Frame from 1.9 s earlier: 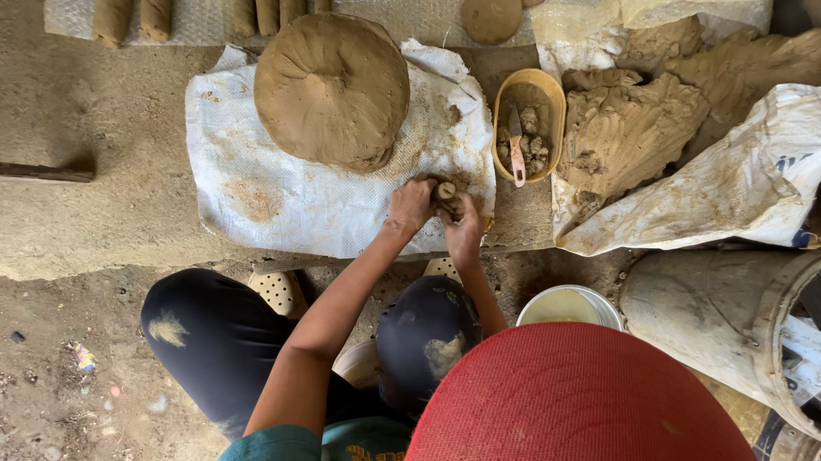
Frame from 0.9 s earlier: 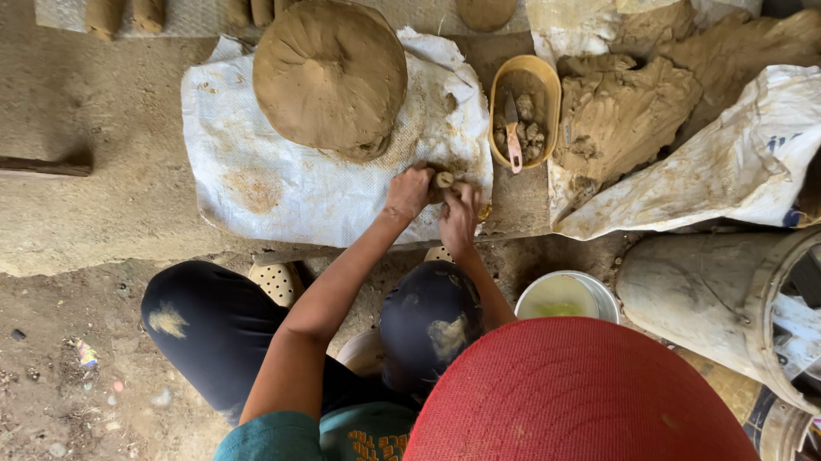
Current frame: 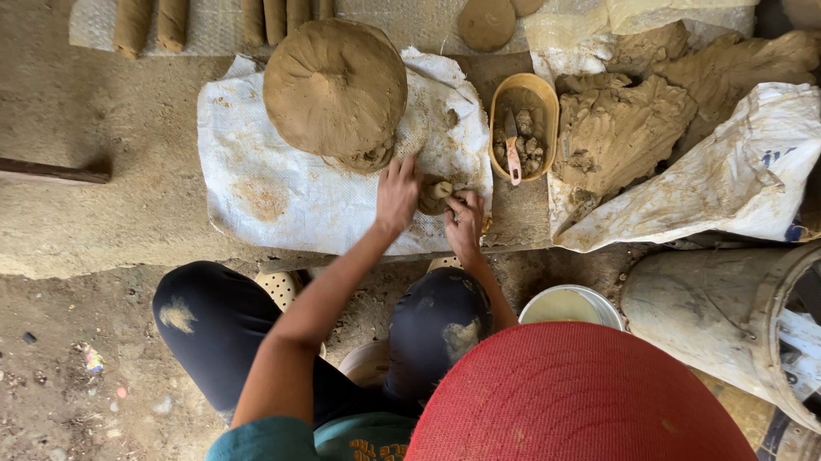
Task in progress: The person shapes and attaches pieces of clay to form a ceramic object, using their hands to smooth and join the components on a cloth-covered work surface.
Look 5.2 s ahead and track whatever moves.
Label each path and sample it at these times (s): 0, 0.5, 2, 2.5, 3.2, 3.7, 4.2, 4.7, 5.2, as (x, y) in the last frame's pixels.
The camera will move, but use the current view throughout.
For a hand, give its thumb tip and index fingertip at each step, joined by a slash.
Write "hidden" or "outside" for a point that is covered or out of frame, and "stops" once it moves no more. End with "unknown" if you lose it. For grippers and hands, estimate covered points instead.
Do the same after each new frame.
small clay stem with round base: (437, 195) (442, 194) (439, 197) (450, 191) (387, 243) (385, 266) (385, 283) (393, 274) (397, 272)
left hand: (413, 192)/(416, 175) (433, 208)/(422, 187) (427, 206)/(425, 195) (450, 201)/(421, 163) (402, 253)/(382, 206) (392, 289)/(384, 242) (399, 301)/(396, 268) (402, 291)/(398, 255) (407, 293)/(398, 252)
right hand: (449, 212)/(448, 199) (446, 211)/(448, 195) (440, 207)/(450, 190) (450, 200)/(455, 179) (387, 264)/(381, 240) (407, 276)/(384, 258) (382, 264)/(375, 254) (394, 276)/(379, 229) (405, 242)/(392, 209)

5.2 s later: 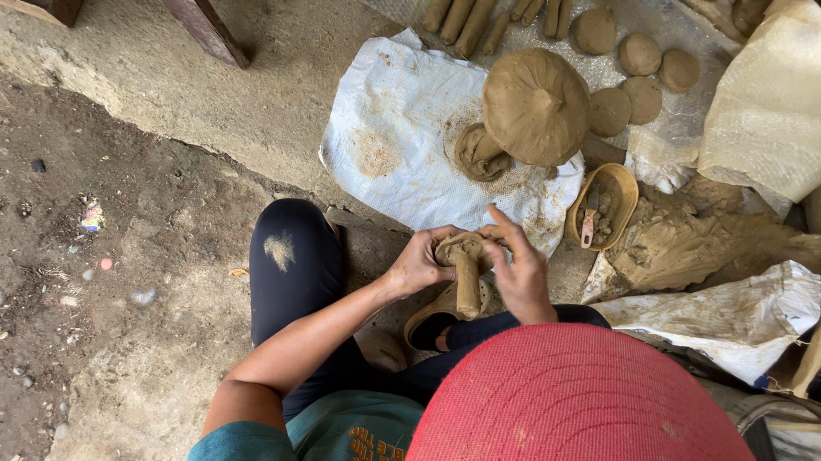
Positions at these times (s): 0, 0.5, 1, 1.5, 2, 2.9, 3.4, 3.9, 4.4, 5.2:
small clay stem with round base: (464, 260) (463, 255) (464, 254) (461, 253) (462, 259) (467, 296) (465, 288) (464, 281) (466, 289) (463, 261)
left hand: (463, 281)/(473, 244) (461, 273)/(468, 243) (463, 276)/(468, 244) (467, 271)/(471, 237) (462, 281)/(472, 239) (462, 323)/(484, 295) (453, 309)/(477, 273) (451, 301)/(467, 271) (460, 311)/(485, 280) (460, 279)/(472, 242)
right hand: (486, 239)/(492, 207) (473, 250)/(491, 211) (474, 251)/(490, 213) (470, 249)/(482, 218) (485, 252)/(493, 220) (506, 302)/(464, 254) (498, 277)/(491, 254) (485, 270)/(481, 252) (510, 296)/(468, 255) (468, 264)/(473, 234)

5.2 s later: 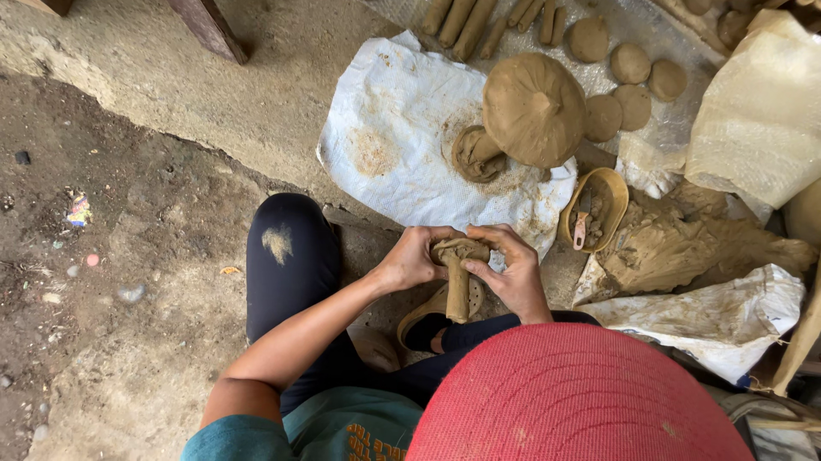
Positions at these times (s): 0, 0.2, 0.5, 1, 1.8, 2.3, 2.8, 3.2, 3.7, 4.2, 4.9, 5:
small clay stem with round base: (459, 261) (457, 263) (456, 251) (457, 236) (462, 251) (460, 261) (458, 293) (525, 296) hidden hidden (486, 219) (482, 220)
left hand: (456, 278)/(469, 242) (452, 278)/(462, 251) (454, 271)/(459, 238) (457, 260)/(446, 210) (462, 273)/(467, 234) (455, 284)/(468, 244) (444, 311)/(471, 279) (509, 317)/(530, 284) (523, 362)/(551, 334) (514, 353)/(548, 321) (488, 247)/(493, 200) (486, 240)/(489, 195)
right hand: (464, 264)/(469, 234) (464, 257)/(468, 227) (495, 231)/(494, 211) (458, 262)/(470, 235) (474, 251)/(481, 225) (507, 242)/(497, 230) (494, 294)/(481, 266) (549, 278)/(542, 270) (574, 287)/(577, 271) (561, 280)/(572, 257) (510, 230)/(525, 201) (497, 226)/(514, 197)

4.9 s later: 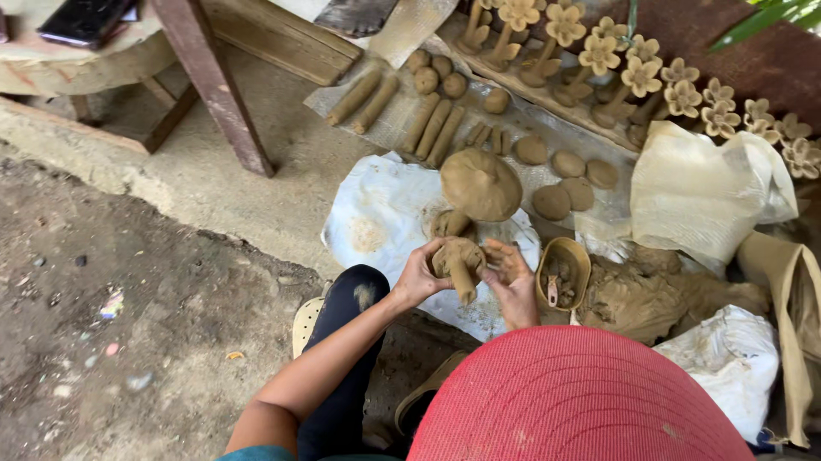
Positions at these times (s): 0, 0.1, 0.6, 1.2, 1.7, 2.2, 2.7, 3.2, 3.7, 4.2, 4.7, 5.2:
small clay stem with round base: (458, 262) (455, 264) (451, 264) (451, 268) (450, 271) (452, 274) (446, 262) (450, 266) (452, 270) (452, 279) (452, 263) (452, 269)
left hand: (464, 288)/(462, 246) (461, 282)/(457, 241) (456, 282)/(450, 239) (460, 290)/(454, 244) (459, 291)/(453, 243) (459, 298)/(454, 246) (459, 282)/(442, 238) (457, 287)/(449, 237) (458, 293)/(453, 249) (453, 301)/(461, 263) (457, 290)/(444, 231) (457, 291)/(452, 248)
right hand: (480, 269)/(489, 242) (468, 268)/(479, 239) (482, 248)/(488, 229) (459, 266)/(471, 232) (473, 257)/(483, 229) (467, 255)/(473, 236) (456, 263)/(468, 231) (479, 248)/(482, 231) (477, 248)/(481, 235) (480, 290)/(469, 256) (466, 259)/(470, 237) (462, 261)/(462, 237)

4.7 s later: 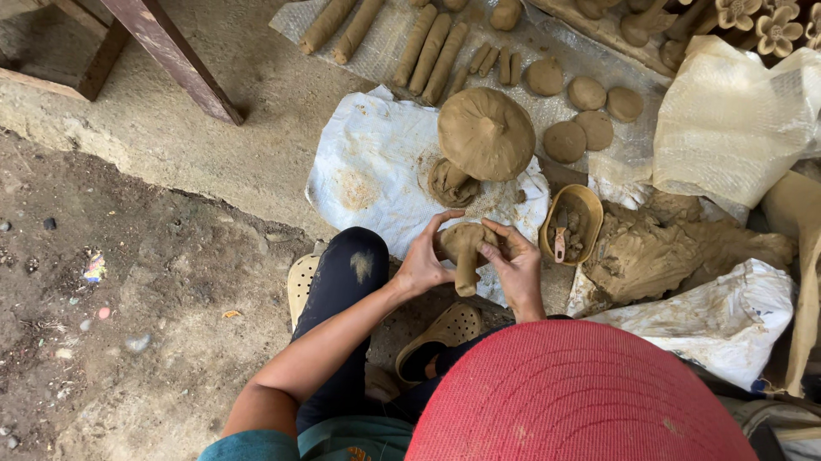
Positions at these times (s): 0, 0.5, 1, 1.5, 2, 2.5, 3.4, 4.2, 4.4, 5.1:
left hand: (472, 277)/(461, 215) (471, 277)/(468, 232) (471, 281)/(467, 236) (471, 272)/(465, 228) (470, 276)/(465, 233) (474, 268)/(455, 223) (475, 283)/(467, 235) stops

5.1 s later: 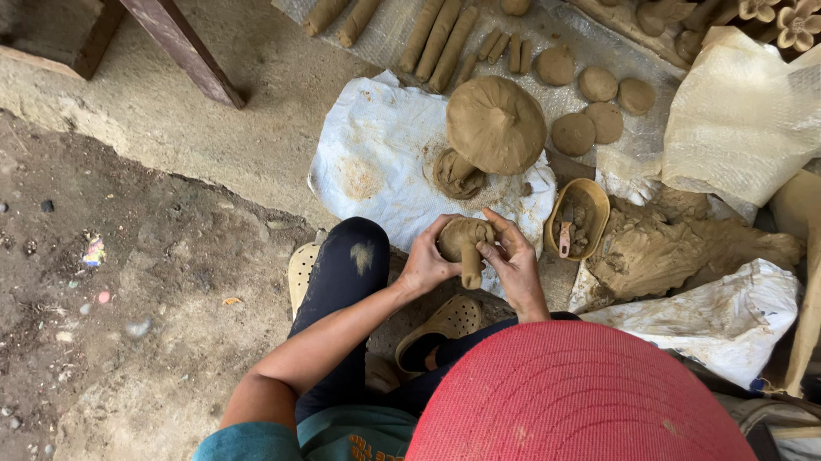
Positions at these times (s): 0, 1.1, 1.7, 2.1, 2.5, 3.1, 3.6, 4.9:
small clay stem with round base: (467, 245) (468, 251) (470, 254) (418, 211) (419, 233) (437, 220) (451, 247) (452, 241)
left hand: (478, 270)/(467, 220) (478, 274)/(470, 226) (480, 280)/(472, 232) (434, 237)/(415, 183) (426, 257)/(425, 205) (447, 246)/(431, 201) (465, 275)/(455, 231) (459, 258)/(452, 226)
right hand: (478, 246)/(485, 211) (485, 242)/(500, 209) (490, 241)/(503, 216) (470, 280)/(454, 273) (468, 248)/(469, 214) (467, 232)/(479, 206) (458, 241)/(470, 211) (475, 230)/(490, 205)

